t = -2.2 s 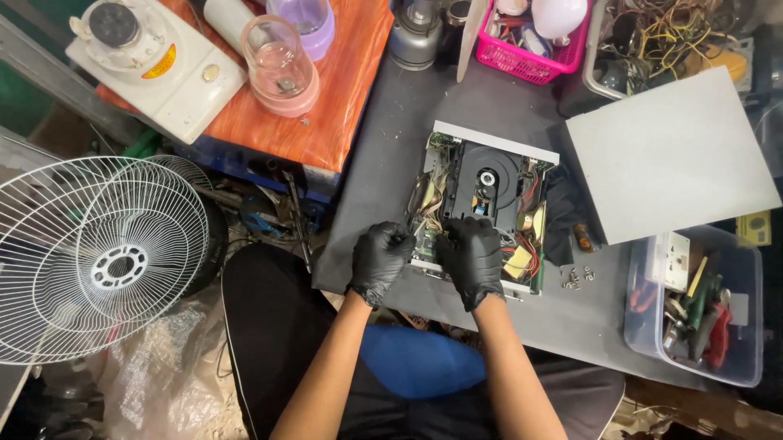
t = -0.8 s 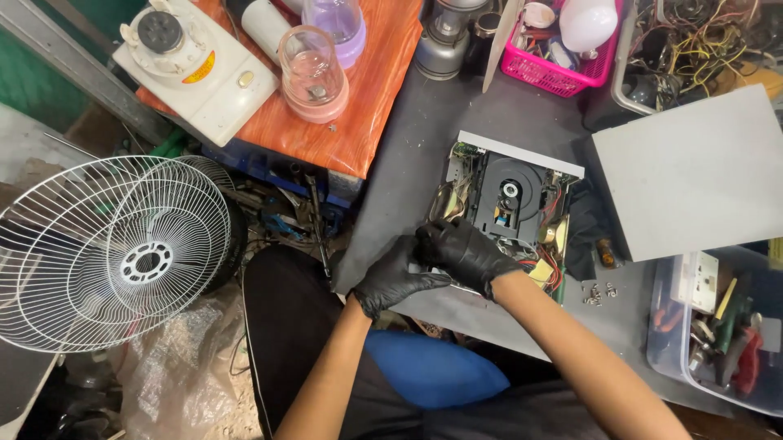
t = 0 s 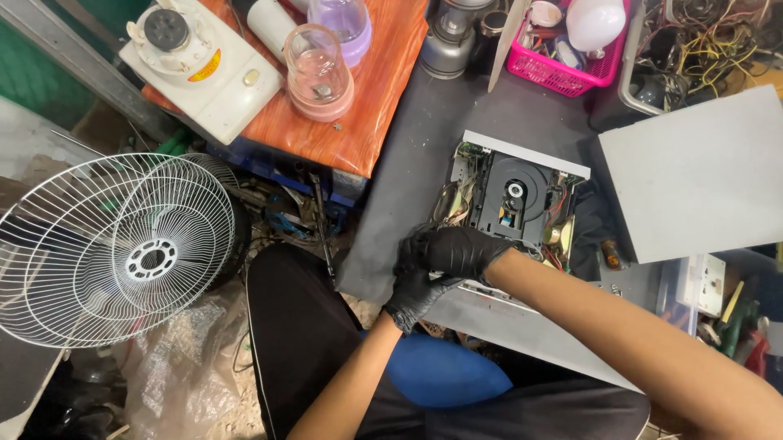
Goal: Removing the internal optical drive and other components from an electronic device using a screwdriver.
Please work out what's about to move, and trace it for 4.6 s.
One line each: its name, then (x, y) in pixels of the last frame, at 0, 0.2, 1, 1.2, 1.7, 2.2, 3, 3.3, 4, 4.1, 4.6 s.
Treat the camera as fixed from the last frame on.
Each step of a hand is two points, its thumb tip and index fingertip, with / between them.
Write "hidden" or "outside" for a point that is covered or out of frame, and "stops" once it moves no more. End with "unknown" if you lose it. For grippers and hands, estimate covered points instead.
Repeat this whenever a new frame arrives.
left hand: (467, 268)/(434, 232) (467, 271)/(431, 230) (467, 271)/(427, 231) (468, 266)/(437, 242) (463, 288)/(439, 227) (459, 288)/(440, 221) (459, 244)/(452, 229) stops
right hand: (423, 273)/(432, 263) (426, 276)/(435, 263) (430, 258)/(435, 259) (427, 265)/(435, 265) (445, 254)/(447, 249) (447, 269)/(457, 280) (458, 238)/(457, 231) (458, 240)/(460, 236) (452, 219)/(469, 220) (437, 212)/(455, 210) (452, 211)/(472, 213)

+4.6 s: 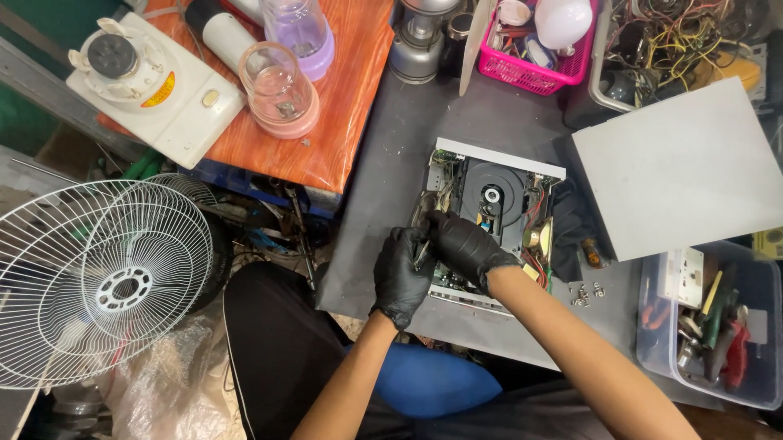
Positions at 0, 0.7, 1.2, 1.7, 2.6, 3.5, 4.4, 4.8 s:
left hand: (437, 253)/(426, 239) (438, 252)/(425, 240) (436, 257)/(430, 242) (435, 258)/(437, 251) (435, 257)/(438, 242) (448, 269)/(455, 261) (450, 272)/(454, 271) (443, 278)/(452, 267)
right hand: (428, 222)/(450, 222) (432, 236)/(431, 226) (456, 252)/(449, 242) (447, 259)/(454, 253) (485, 253)/(484, 251) (441, 249)/(460, 220) (464, 253)/(474, 250) (453, 256)/(462, 233)

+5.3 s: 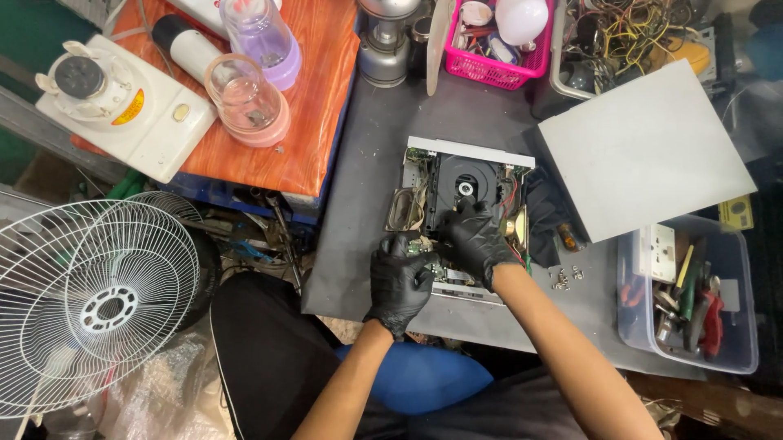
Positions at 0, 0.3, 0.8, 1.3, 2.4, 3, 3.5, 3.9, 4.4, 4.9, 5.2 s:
left hand: (421, 273)/(434, 264) (422, 273)/(436, 264) (421, 275)/(430, 265) (422, 274)/(432, 263) (420, 274)/(434, 263) (419, 273)/(436, 260) (420, 275)/(432, 240) (420, 276)/(436, 236) (463, 248)/(472, 218) (474, 274)/(471, 260) (472, 262)/(460, 267)
right hand: (435, 241)/(442, 234) (426, 245)/(444, 224) (406, 230)/(434, 223) (413, 220)/(436, 219) (434, 247)/(440, 241) (446, 260)/(455, 248) (449, 257)/(456, 253) (466, 246)/(457, 237) (493, 244)/(496, 214) (484, 272)/(470, 255) (484, 235)/(478, 216)

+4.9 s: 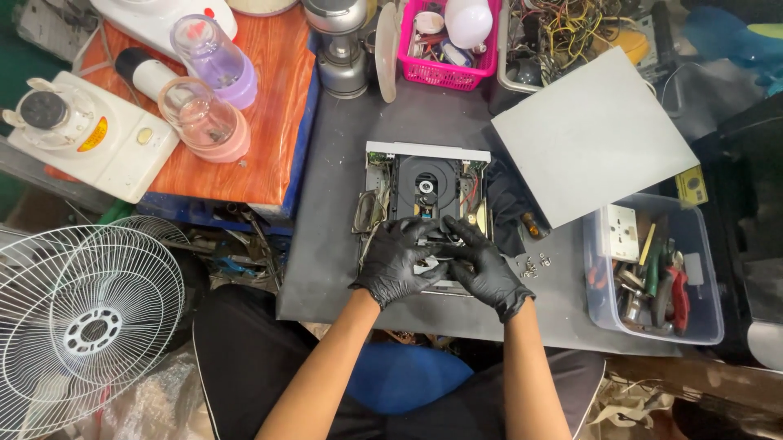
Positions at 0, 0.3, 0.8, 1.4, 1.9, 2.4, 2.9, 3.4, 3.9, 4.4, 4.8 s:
left hand: (441, 267)/(437, 254) (438, 256)/(428, 262) (437, 259)/(427, 260) (434, 258)/(425, 258) (431, 257)/(431, 247) (432, 258)/(432, 248) (430, 254)/(432, 236) (426, 249)/(432, 226) (422, 252)/(435, 226) (415, 287)/(411, 256) (408, 286)/(407, 278)
right hand: (451, 265)/(436, 250) (447, 229)/(439, 210) (438, 219)/(435, 209) (436, 201)/(437, 196) (438, 182)/(429, 172) (437, 230)/(427, 222) (490, 196)/(493, 184) (460, 232)/(475, 222) (468, 221)/(472, 215) (490, 235)/(491, 234) (479, 237)/(482, 245)

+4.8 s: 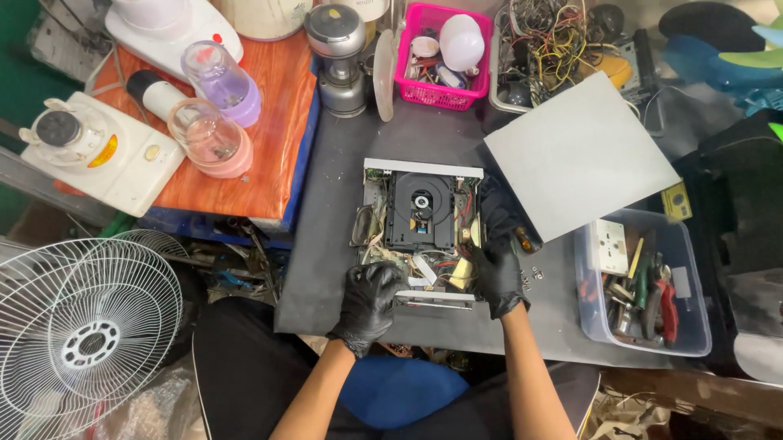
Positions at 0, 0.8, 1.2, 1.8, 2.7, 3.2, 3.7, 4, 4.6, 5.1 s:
open DVD player chassis: (421, 230) (400, 214) (402, 211) (410, 218) (407, 220) (406, 210) (413, 200) (413, 199) stops
left hand: (401, 297)/(401, 290) (377, 268)/(372, 238) (432, 286)/(356, 256) (402, 292)/(360, 243) (365, 237)/(325, 233) (358, 217)/(334, 204) (358, 190)/(349, 175) (371, 189)/(349, 174) (369, 243)/(356, 218) (363, 232)/(355, 207)
right hand: (471, 250)/(474, 258) (444, 252)/(444, 267) (473, 196)/(478, 174) (479, 218)/(486, 204) (466, 209)/(479, 196) (467, 201)/(478, 201) (466, 212)/(478, 219) (467, 213)/(479, 223) (481, 220)/(484, 215) (474, 233)/(489, 207)

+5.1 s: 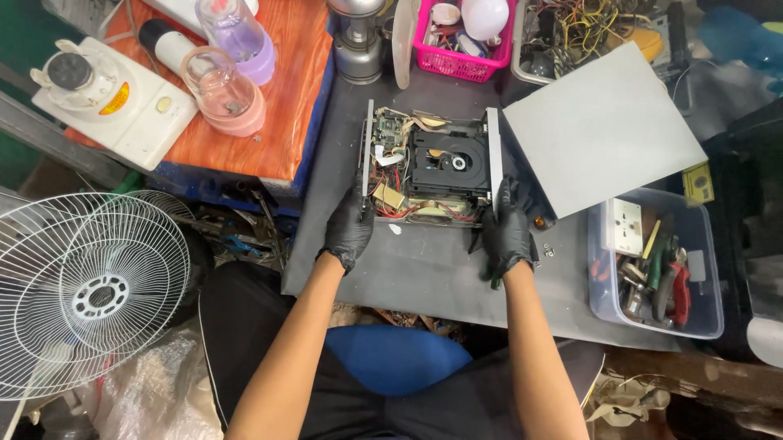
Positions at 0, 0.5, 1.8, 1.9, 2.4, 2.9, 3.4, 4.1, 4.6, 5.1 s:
green-handled screwdriver: (495, 279) (495, 279) (455, 265) (453, 269) (478, 270) (482, 268) (500, 277) (457, 244) (465, 232) (502, 235)
black cloth: (480, 241) (480, 241) (480, 241) (480, 241) (480, 241) (480, 241) (480, 241) (519, 225) (538, 194) (638, 198)
left hand: (373, 200)/(367, 174) (407, 227)/(394, 182) (425, 243)/(437, 211) (427, 243)/(438, 212) (446, 245)/(453, 211) (467, 241)/(473, 226) (478, 239)/(478, 217) (459, 229)/(459, 227) (470, 229)/(478, 237) (505, 237)/(513, 244)
right hand: (487, 207)/(504, 181) (523, 217)/(526, 214) (460, 272)/(454, 272) (456, 270)/(452, 277) (478, 272)/(477, 278) (484, 275)/(481, 279) (502, 280)/(497, 286) (495, 241)/(513, 201) (525, 202)/(526, 192) (607, 206)/(626, 201)

